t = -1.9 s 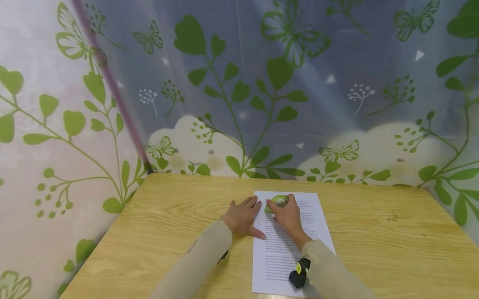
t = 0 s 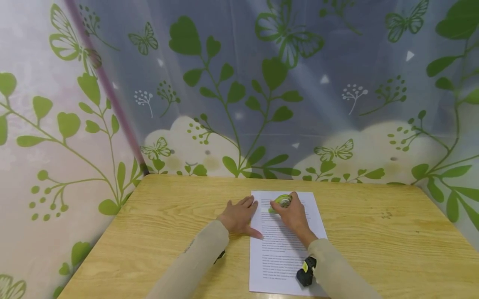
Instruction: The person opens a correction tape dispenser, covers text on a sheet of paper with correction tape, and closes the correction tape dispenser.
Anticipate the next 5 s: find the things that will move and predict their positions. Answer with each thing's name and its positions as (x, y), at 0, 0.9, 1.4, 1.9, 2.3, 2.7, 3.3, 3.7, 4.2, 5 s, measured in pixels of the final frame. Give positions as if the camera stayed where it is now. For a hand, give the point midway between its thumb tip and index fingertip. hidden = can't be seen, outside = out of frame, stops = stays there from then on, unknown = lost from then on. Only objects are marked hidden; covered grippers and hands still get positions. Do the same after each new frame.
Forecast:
green correction tape dispenser: (282, 202) (288, 202) (293, 203) (296, 202) (300, 203) (303, 202) (306, 202) (309, 203) (311, 203) (317, 202)
right hand: (276, 198) (282, 199) (286, 200) (289, 199) (292, 200) (295, 200) (299, 199) (301, 199) (304, 199) (309, 199)

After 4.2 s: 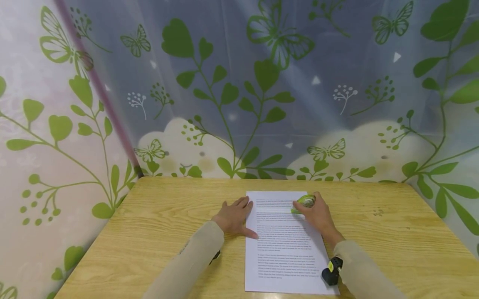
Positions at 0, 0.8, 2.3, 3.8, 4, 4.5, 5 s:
green correction tape dispenser: (305, 202) (311, 201) (316, 201) (271, 202) stops
right hand: (298, 199) (303, 199) (308, 198) (265, 198) stops

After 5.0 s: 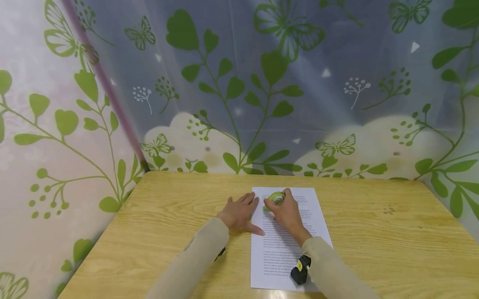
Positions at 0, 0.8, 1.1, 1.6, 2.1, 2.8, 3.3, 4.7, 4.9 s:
green correction tape dispenser: (275, 199) (280, 199) (282, 199) (285, 199) (289, 199) (293, 200) (298, 200) (305, 200) (306, 200)
right hand: (270, 196) (274, 196) (275, 196) (278, 196) (282, 197) (286, 197) (290, 197) (297, 197) (298, 197)

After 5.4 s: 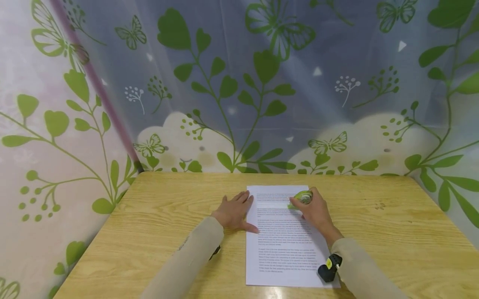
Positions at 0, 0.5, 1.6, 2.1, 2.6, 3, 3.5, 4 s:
green correction tape dispenser: (302, 198) (306, 198) (313, 197) (316, 197) (318, 198) (323, 197) (312, 196) (273, 197)
right hand: (294, 195) (298, 196) (304, 195) (307, 195) (309, 195) (313, 192) (304, 188) (267, 193)

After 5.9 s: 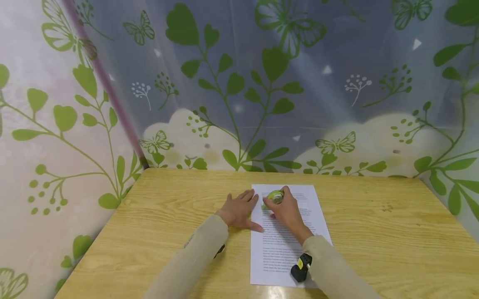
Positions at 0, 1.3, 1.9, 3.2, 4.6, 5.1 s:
green correction tape dispenser: (275, 198) (285, 198) (290, 198) (302, 199) (314, 199) (317, 199)
right hand: (268, 195) (278, 196) (284, 196) (294, 196) (305, 197) (308, 197)

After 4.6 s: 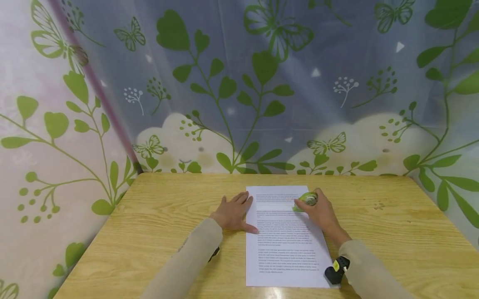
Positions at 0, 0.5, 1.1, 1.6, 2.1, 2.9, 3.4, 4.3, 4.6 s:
green correction tape dispenser: (307, 199) (310, 199) (313, 199) (315, 199) (316, 199) (324, 200) (319, 200) (271, 200) (271, 201)
right hand: (299, 198) (302, 197) (304, 197) (306, 197) (307, 197) (313, 195) (309, 193) (265, 196) (264, 197)

